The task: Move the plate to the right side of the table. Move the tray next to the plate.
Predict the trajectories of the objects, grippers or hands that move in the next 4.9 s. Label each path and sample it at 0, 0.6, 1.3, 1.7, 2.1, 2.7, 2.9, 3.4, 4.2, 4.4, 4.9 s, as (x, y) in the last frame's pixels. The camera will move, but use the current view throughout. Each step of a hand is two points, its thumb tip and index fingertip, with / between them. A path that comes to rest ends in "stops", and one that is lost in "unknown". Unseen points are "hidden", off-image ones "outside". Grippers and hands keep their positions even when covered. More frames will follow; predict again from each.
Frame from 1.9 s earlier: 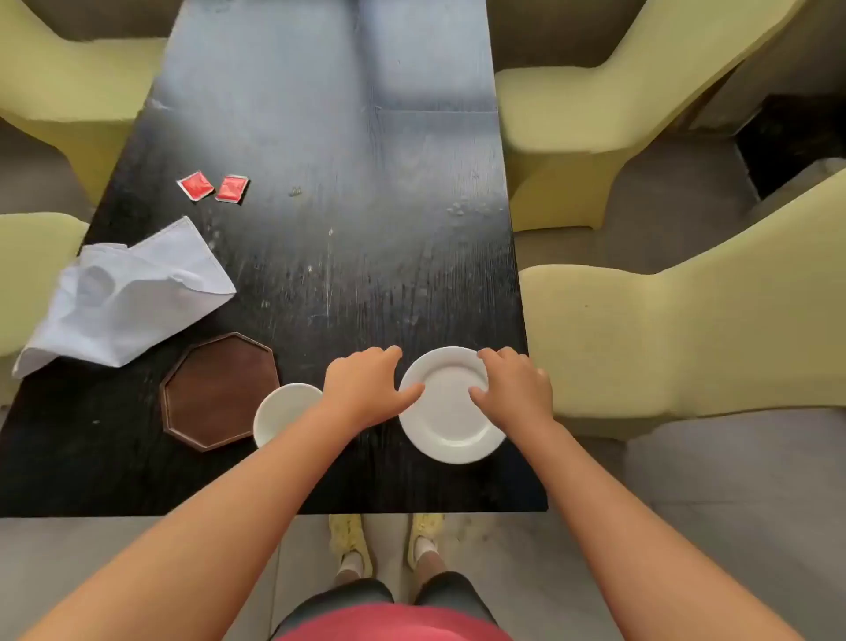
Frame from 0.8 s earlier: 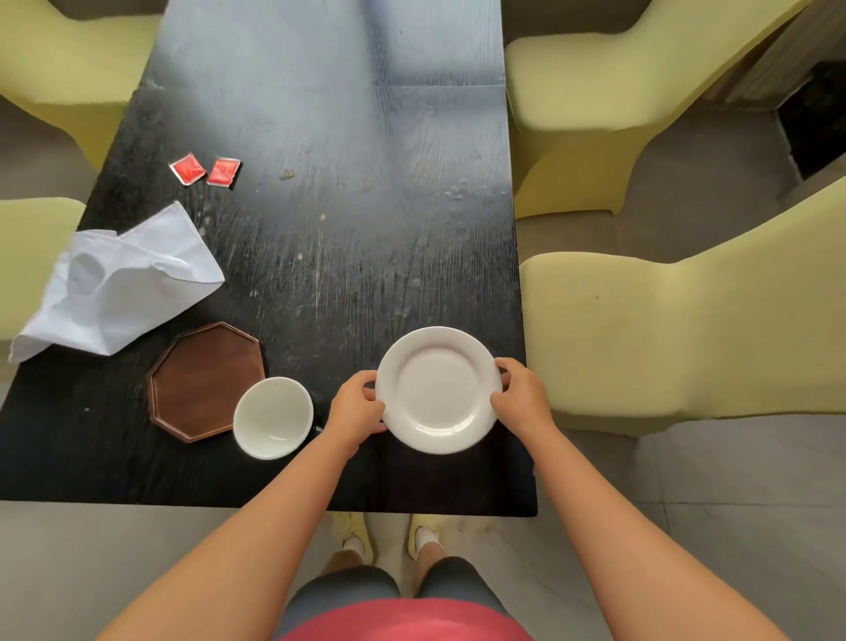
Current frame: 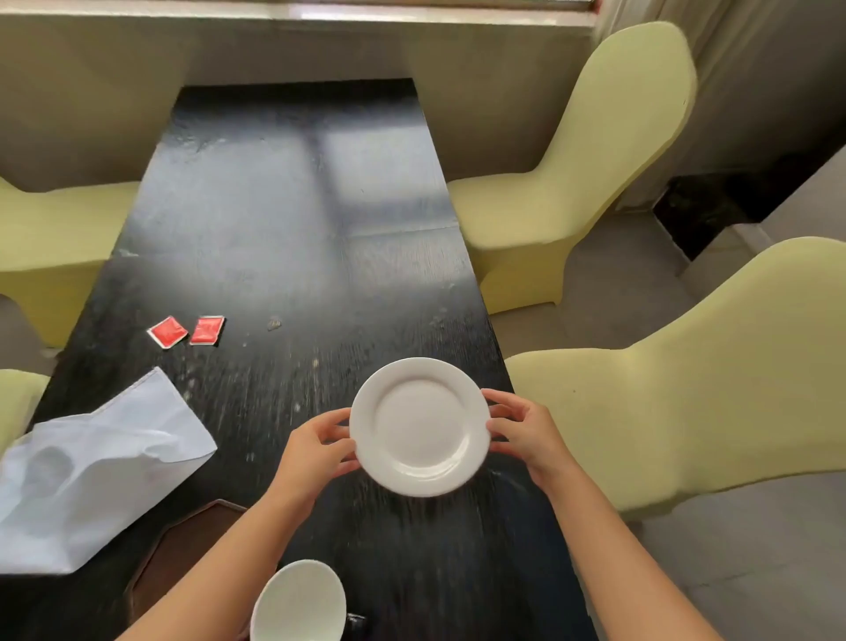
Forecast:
white round plate: (420, 427) (445, 374) (441, 385) stops
brown octagonal wooden tray: (182, 562) (182, 562) (182, 562) (182, 562) (182, 562) (182, 562) (182, 562) (202, 582) (194, 575) (207, 557) (279, 429)
left hand: (362, 447)/(367, 412) (394, 385)/(405, 359) (395, 400)/(403, 371) (393, 395)/(393, 380) (373, 418)/(366, 409) (168, 596)/(133, 572) (128, 638)/(91, 616) (170, 636)/outside (141, 640)/(140, 593) (142, 624)/(137, 568) (219, 462)/(213, 442)
right hand: (488, 429)/(474, 395) (495, 380)/(487, 353) (494, 385)/(482, 362) (493, 380)/(488, 362) (430, 405)/(426, 389) (236, 540)/(230, 481) (224, 548)/(221, 497) (236, 534)/(244, 496) (254, 535)/(235, 498) (265, 518)/(252, 488) (341, 415)/(323, 386)

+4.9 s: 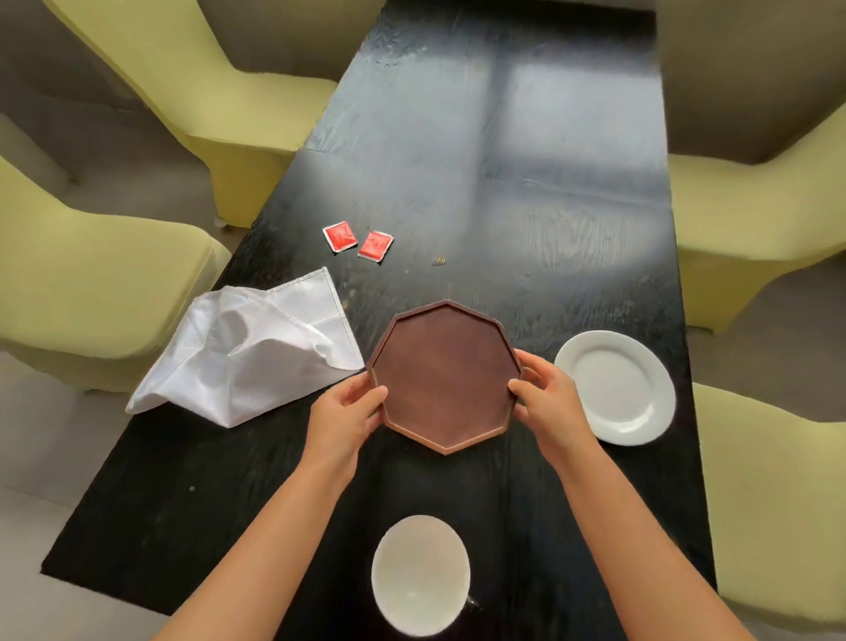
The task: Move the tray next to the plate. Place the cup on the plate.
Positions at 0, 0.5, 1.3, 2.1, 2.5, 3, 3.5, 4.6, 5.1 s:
brown octagonal wooden tray: (444, 377) (588, 309) (608, 286) stops
black and white cup: (420, 575) (420, 575) (420, 575) (420, 575) (420, 575) (420, 575) (422, 569) (491, 523) (597, 464)
left hand: (384, 388)/(378, 365) (530, 311)/(524, 276) (564, 286)/(563, 265) (582, 302)/(582, 275) (594, 324)/(587, 297) (450, 465)/(446, 432) (390, 576)/(394, 503) (451, 531)/(461, 473) (556, 449)/(558, 431)
right hand: (512, 387)/(502, 348) (651, 337)/(654, 311) (657, 311)/(654, 307) (634, 309)/(639, 287) (615, 330)/(616, 305) (510, 498)/(523, 453) (453, 585)/(481, 529) (517, 572)/(537, 516) (624, 512)/(642, 463)

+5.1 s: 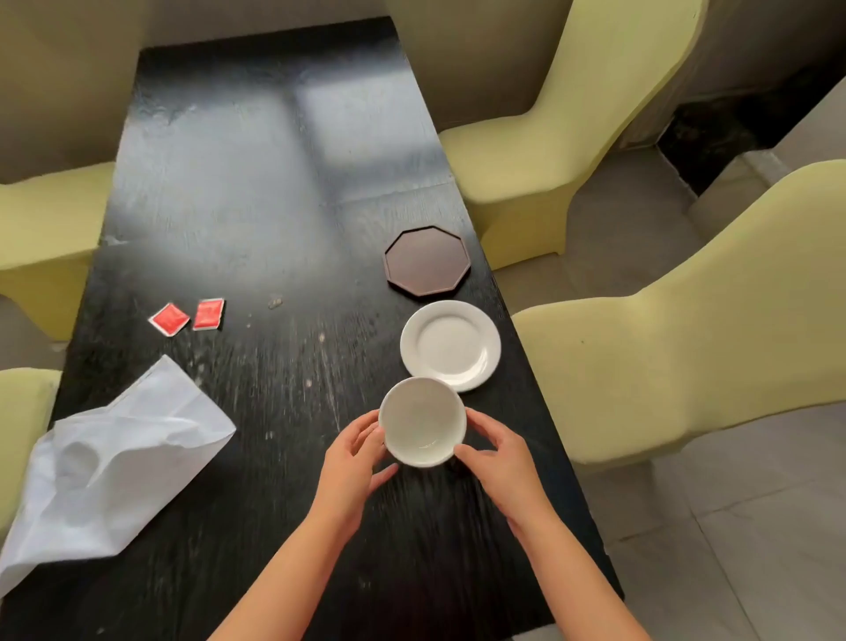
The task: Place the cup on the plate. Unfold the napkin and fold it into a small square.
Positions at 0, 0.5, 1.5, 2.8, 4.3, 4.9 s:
black and white cup: (423, 422) (448, 330) (453, 336) stops
white cloth napkin: (108, 469) (108, 469) (108, 469) (108, 469) (154, 458) (142, 463)
left hand: (389, 426)/(390, 410) (418, 336)/(416, 322) (420, 332)/(411, 319) (362, 385)/(353, 394) (105, 505)/(99, 446) (100, 469)/(115, 477)
right hand: (452, 447)/(456, 403) (470, 353)/(475, 328) (469, 358)/(489, 331) (400, 374)/(402, 360) (162, 451)/(159, 462) (146, 436)/(130, 434)

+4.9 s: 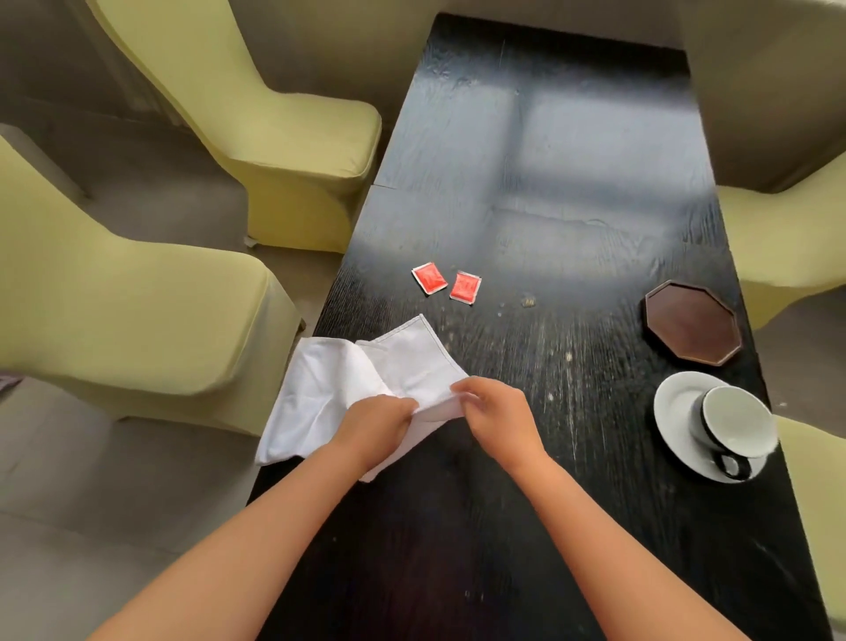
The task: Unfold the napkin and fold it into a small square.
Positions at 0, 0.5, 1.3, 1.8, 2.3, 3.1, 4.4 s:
white cloth napkin: (360, 394) (454, 393) (516, 421) (498, 385) (498, 291) (478, 431) (463, 449)
left hand: (407, 406)/(408, 417) (542, 329)/(588, 291) (674, 387)/(689, 381) (494, 267)/(474, 283) (388, 84)/(386, 88) (331, 561)/(329, 593) (430, 590)/(420, 529)
right hand: (470, 399)/(451, 389) (538, 331)/(514, 310) (702, 372)/(722, 396) (732, 405)/(746, 419) outside (679, 629)/(670, 635) (514, 606)/(533, 555)

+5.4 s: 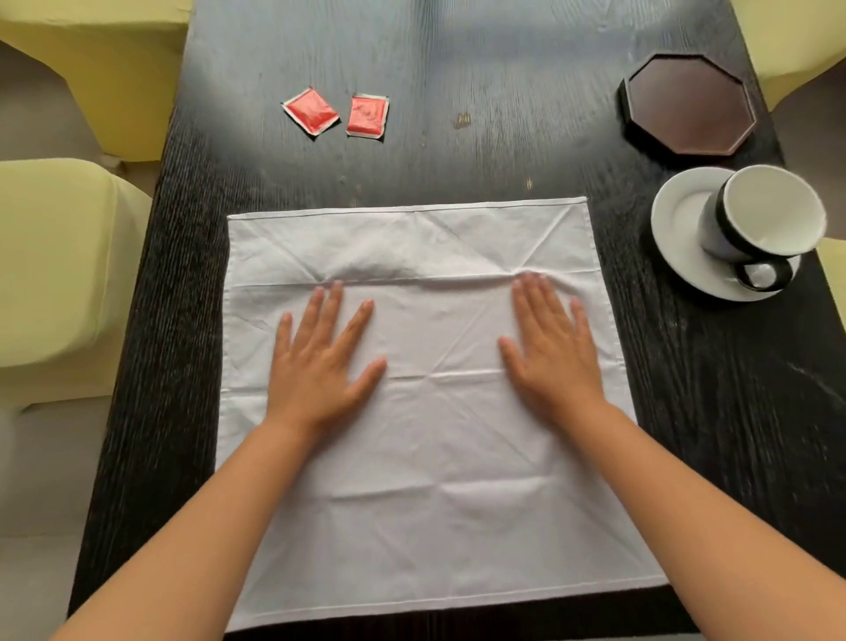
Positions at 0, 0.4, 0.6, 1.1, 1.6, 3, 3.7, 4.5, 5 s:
white cloth napkin: (431, 377) (429, 379) (428, 382) (429, 378) (431, 385) (438, 475) (424, 385) (414, 334) (410, 330)
left hand: (379, 361)/(363, 298) (409, 309)/(398, 255) (415, 278)/(408, 224) (285, 279)/(251, 232) (316, 557)/(306, 478) (131, 628)/(143, 619) (181, 332)/(176, 314) (215, 269)/(217, 273) (349, 271)/(329, 210)
right hand: (503, 337)/(520, 281) (436, 311)/(434, 263) (438, 267)/(443, 215) (530, 254)/(557, 205) (558, 504)/(554, 439) (726, 572)/(735, 584) (663, 289)/(662, 283) (584, 235)/(579, 236) (460, 260)/(467, 203)

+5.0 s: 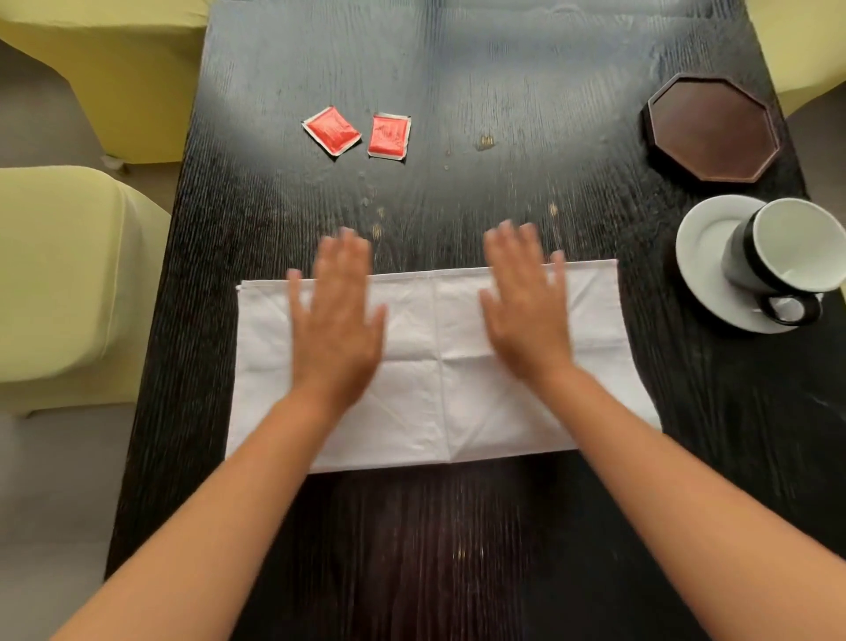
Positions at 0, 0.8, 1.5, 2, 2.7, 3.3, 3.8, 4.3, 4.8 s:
white cloth napkin: (438, 361) (444, 367) (440, 361) (440, 366) (437, 367) (471, 435) (475, 479) (412, 455) (371, 453)
left hand: (377, 302)/(358, 239) (384, 355)/(345, 292) (370, 419)/(345, 358) (303, 428)/(261, 372) (484, 395)/(468, 337) (522, 464)/(500, 406) (628, 365)/(597, 377) (385, 360)/(390, 371) (269, 401)/(277, 401)
right hand: (487, 289)/(495, 232) (515, 343)/(550, 288) (542, 390)/(561, 335) (618, 396)/(662, 350) (648, 423)/(652, 447) (706, 491)/(706, 484) (601, 509)/(602, 507) (396, 526)/(396, 528) (292, 560)/(283, 561)

